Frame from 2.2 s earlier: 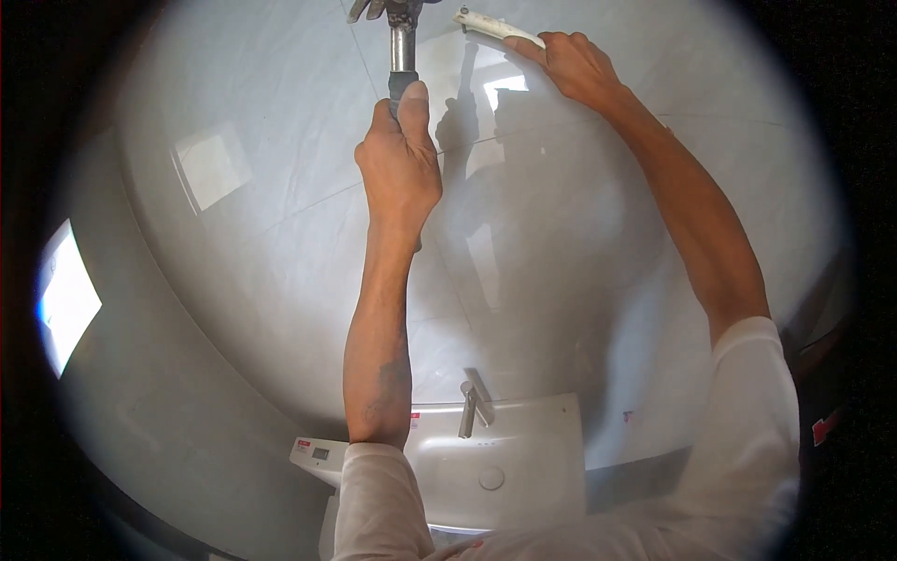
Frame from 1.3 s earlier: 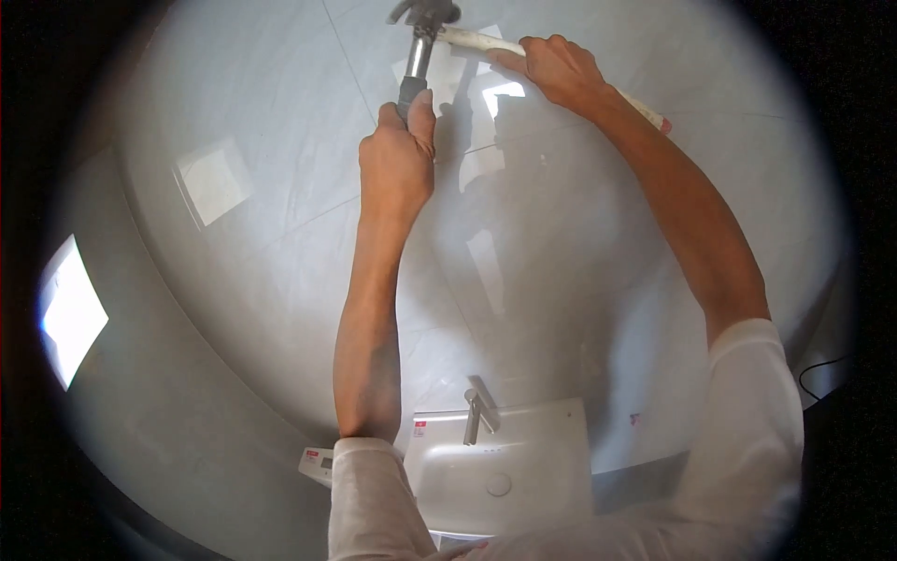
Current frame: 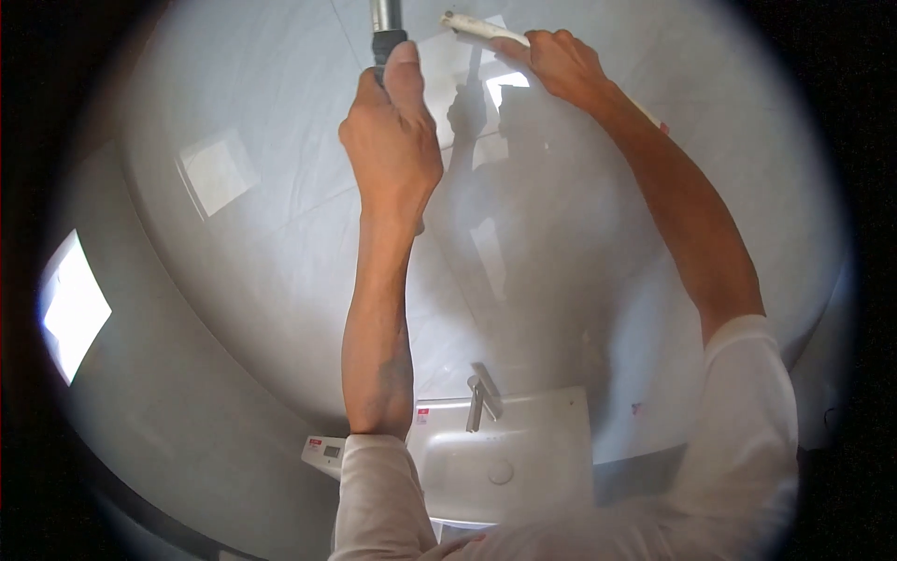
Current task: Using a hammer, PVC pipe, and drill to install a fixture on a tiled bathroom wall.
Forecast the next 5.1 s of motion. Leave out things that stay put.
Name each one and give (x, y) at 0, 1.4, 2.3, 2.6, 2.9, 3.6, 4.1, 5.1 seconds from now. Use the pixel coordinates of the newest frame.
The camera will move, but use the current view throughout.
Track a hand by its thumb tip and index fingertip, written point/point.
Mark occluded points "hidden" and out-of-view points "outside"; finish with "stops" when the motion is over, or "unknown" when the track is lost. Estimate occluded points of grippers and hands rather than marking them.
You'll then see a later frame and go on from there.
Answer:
claw hammer: (388, 35) (373, 44) (417, 65) (229, 147) (225, 296) (228, 303) (199, 213) (207, 259)
white PVC pipe with nail: (533, 46) (529, 59) (534, 53) (526, 25) (395, 81) (324, 128) (334, 133) (546, 460)
left hand: (407, 58)/(406, 106) (403, 65)/(397, 94) (406, 77)/(405, 105) (263, 173)/(312, 193) (230, 311)/(264, 312) (237, 313)/(260, 316) (218, 230)/(222, 228) (230, 281)/(251, 289)
right hand: (495, 57)/(529, 60) (498, 66)/(520, 58) (491, 55)/(528, 55) (497, 26)/(534, 50) (365, 92)/(413, 96) (299, 143)/(345, 127) (301, 151)/(334, 135) (290, 145)/(321, 135)

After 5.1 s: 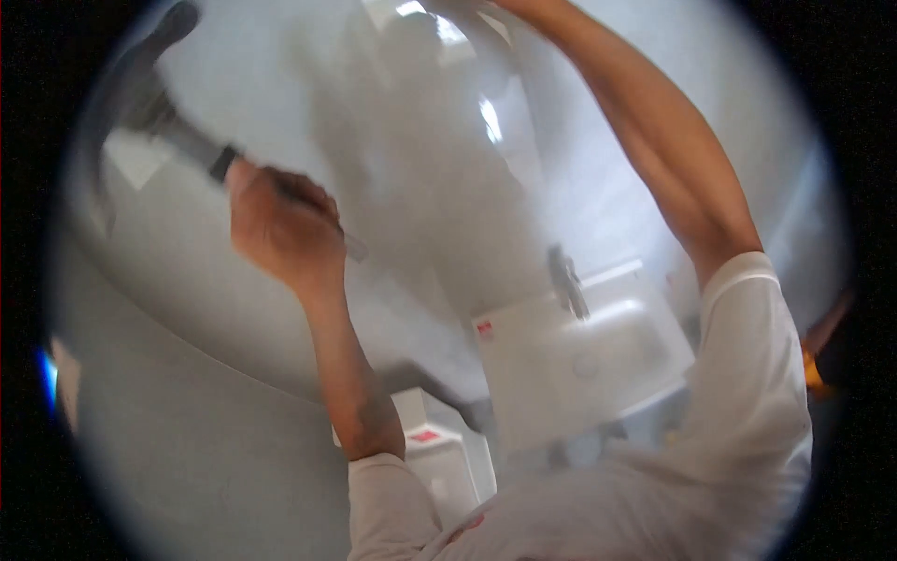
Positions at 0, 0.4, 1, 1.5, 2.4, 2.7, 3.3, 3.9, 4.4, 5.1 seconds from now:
claw hammer: (196, 144) (548, 375) (655, 474) (643, 471) (661, 443) (667, 434) (614, 440) (605, 430) (601, 436) (600, 422)
white PVC pipe with nail: (708, 313) (725, 388) (667, 492) (646, 480) (667, 454) (670, 445) (620, 455) (611, 444) (608, 451) (609, 437)
yellow spirit level: hidden (669, 486) (669, 486) (669, 486) (669, 486) (669, 486) (669, 486) (662, 492) (656, 490) (646, 507)
blue tape measure: hidden hidden (715, 475) (715, 475) (715, 475) (715, 475) (710, 473) (671, 494) (664, 489) (659, 498)
left hand: (257, 169)/(287, 188) (612, 418)/(604, 420) (693, 508)/(695, 500) (677, 491)/(679, 483) (680, 467)/(680, 460) (684, 457)/(687, 450) (650, 458)/(651, 453) (641, 457)/(642, 450) (638, 461)/(640, 454) (631, 452)/(634, 444)
right hand: outside (744, 372)/(737, 379) (715, 498)/(705, 499) (661, 533)/(655, 531) (683, 473)/(689, 471) (691, 484)/(697, 484) (699, 474)/(713, 473) (658, 498)/(672, 491) (654, 492)/(668, 487) (648, 506)/(658, 502)

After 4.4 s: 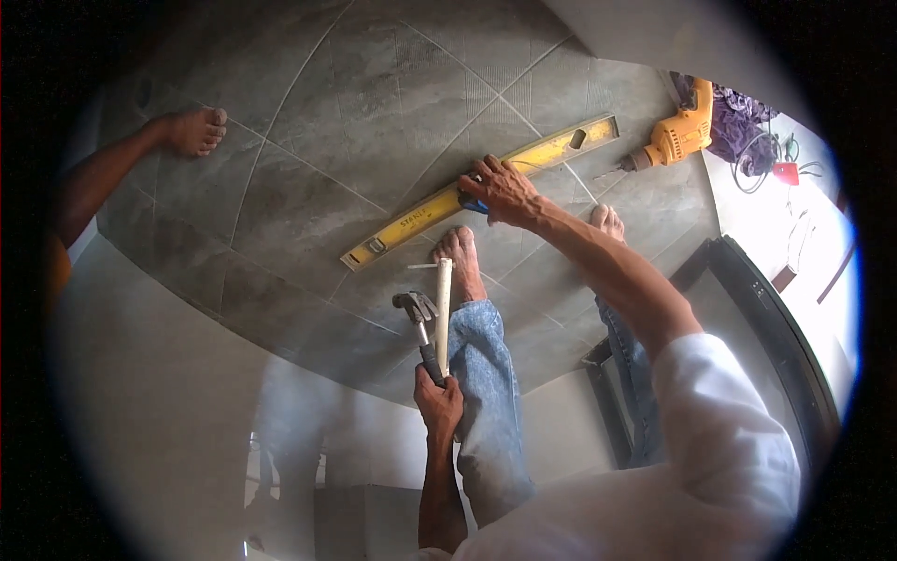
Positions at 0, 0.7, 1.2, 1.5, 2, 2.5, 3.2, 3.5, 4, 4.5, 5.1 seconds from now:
claw hammer: (426, 346) (407, 349) (392, 353) (441, 361) (718, 125) outside outside outside stops
white PVC pipe with nail: (443, 330) (420, 335) (419, 357) (495, 367) (787, 137) outside outside outside stops
yellow spirit level: (476, 187) (537, 236) (709, 396) (836, 409) hidden hidden hidden hidden hidden hidden hidden
blue tape measure: (474, 203) (511, 257) (699, 406) (831, 414) hidden hidden hidden hidden hidden hidden hidden
orange electric drill: (681, 133) (681, 133) (681, 133) (681, 133) (681, 133) (681, 133) (681, 133) (681, 133) (688, 146) (733, 154) hidden
left hand: (449, 377)/(434, 370) (442, 397)/(422, 386) (446, 456)/(429, 448) (551, 508)/(534, 492) unknown
right hand: (485, 212)/(465, 183) (535, 272)/(518, 235) (682, 421)/(676, 382) (833, 422)/(807, 397) unknown

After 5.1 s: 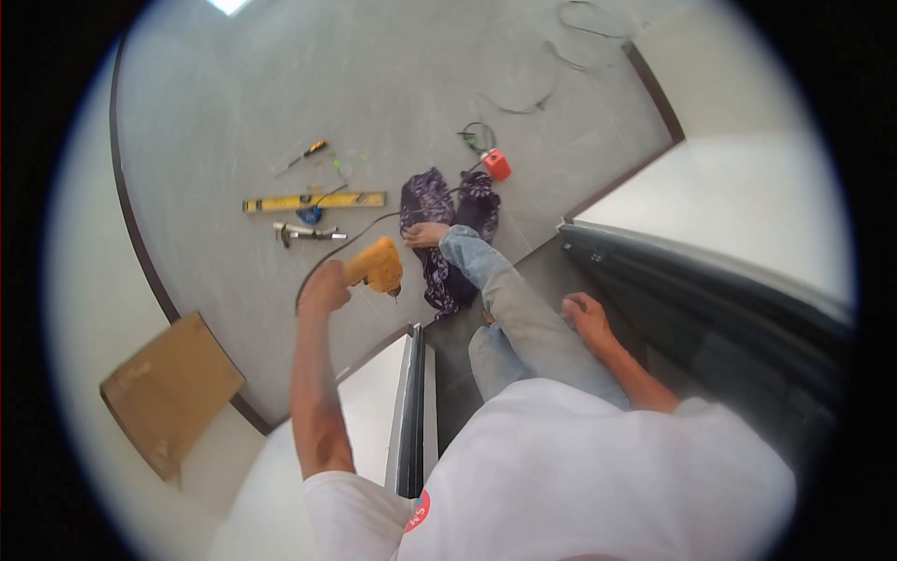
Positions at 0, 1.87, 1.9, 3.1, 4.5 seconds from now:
orange electric drill: (373, 265) (701, 558) (700, 557) (705, 560) (704, 549)
left hand: (340, 291)/(341, 282) (692, 559)/(712, 550) (691, 558)/(712, 550) (700, 554)/(718, 552) (701, 536)/(717, 543)
right hand: (566, 306)/(564, 306) outside/(705, 559) outside/(703, 557) outside/(708, 560) (701, 560)/(707, 551)

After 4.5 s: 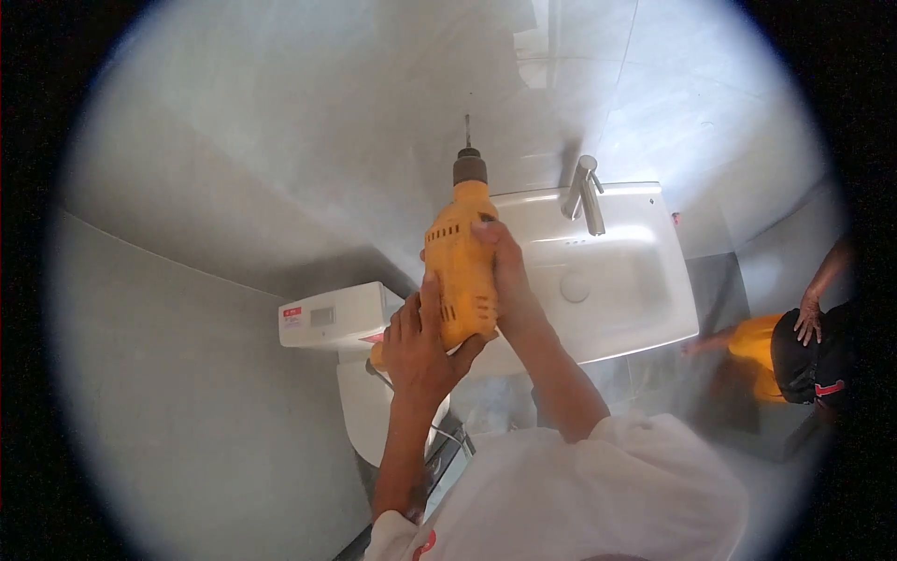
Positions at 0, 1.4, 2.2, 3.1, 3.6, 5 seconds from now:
orange electric drill: (464, 259) (482, 260) (490, 260) (500, 270) (497, 271) (493, 255)
left hand: (481, 337)/(424, 275) (512, 343)/(445, 290) (518, 351)/(457, 304) (523, 364)/(459, 323) (528, 357)/(459, 320) (529, 330)/(450, 286)
right hand: (480, 223)/(446, 223) (481, 231)/(469, 224) (481, 240)/(469, 226) (475, 246)/(475, 220) (475, 245)/(476, 219) (478, 235)/(475, 217)

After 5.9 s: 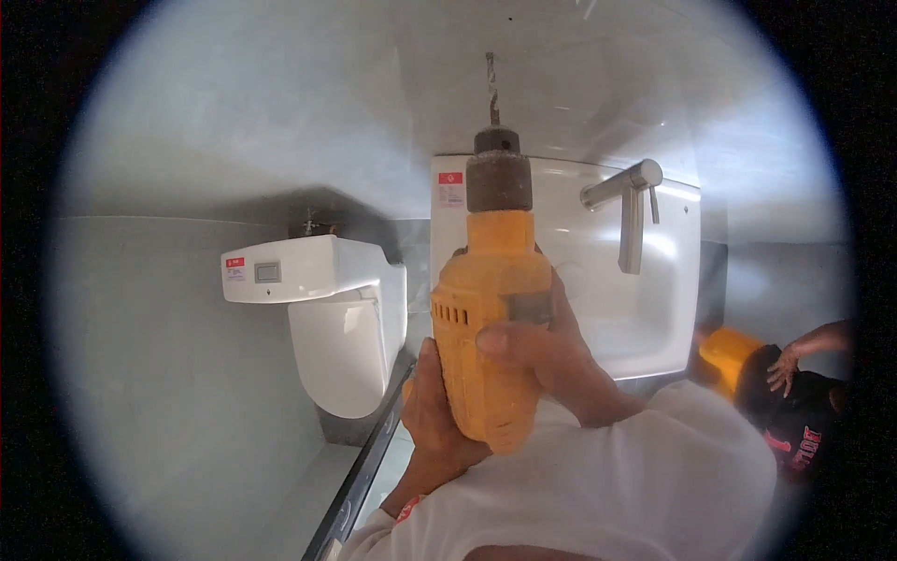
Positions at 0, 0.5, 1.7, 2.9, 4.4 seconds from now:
orange electric drill: (492, 309) (496, 308) (500, 312) (493, 311) (464, 314)
left hand: (516, 388)/(428, 343) (522, 396)/(426, 348) (526, 407)/(440, 344) (522, 401)/(428, 339) (483, 390)/(404, 341)
right hand: (475, 334)/(476, 241) (485, 334)/(481, 248) (487, 337)/(487, 245) (474, 333)/(479, 244) (461, 343)/(454, 252)

